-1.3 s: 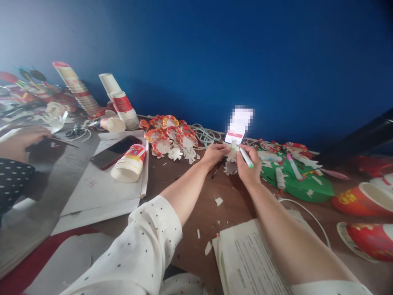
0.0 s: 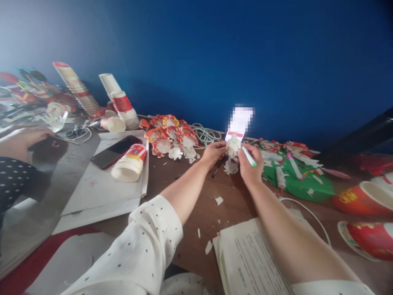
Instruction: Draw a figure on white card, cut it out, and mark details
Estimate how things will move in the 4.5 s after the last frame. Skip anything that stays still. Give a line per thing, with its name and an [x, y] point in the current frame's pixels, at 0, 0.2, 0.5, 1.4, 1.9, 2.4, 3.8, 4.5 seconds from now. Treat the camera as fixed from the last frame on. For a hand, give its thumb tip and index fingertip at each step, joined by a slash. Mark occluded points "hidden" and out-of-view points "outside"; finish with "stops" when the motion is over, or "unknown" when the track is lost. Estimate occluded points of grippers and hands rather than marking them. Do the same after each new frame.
white paper flower cutout: [233, 146] [235, 147] [236, 146] [235, 145] [235, 145] [234, 144] [225, 144] [227, 146]
white marker with green end: [249, 156] [251, 156] [252, 157] [252, 156] [252, 156] [251, 157] [252, 159] [273, 154]
left hand: [231, 148]/[231, 145] [234, 148]/[232, 146] [236, 150]/[231, 152] [235, 148]/[229, 151] [235, 149]/[230, 151] [237, 148]/[231, 149] [225, 146]/[223, 149] [226, 147]/[223, 150]
right hand: [239, 149]/[241, 146] [240, 148]/[243, 146] [240, 148]/[244, 146] [241, 147]/[243, 145] [240, 149]/[243, 145] [239, 150]/[241, 146] [252, 166]/[243, 151] [272, 164]/[265, 146]

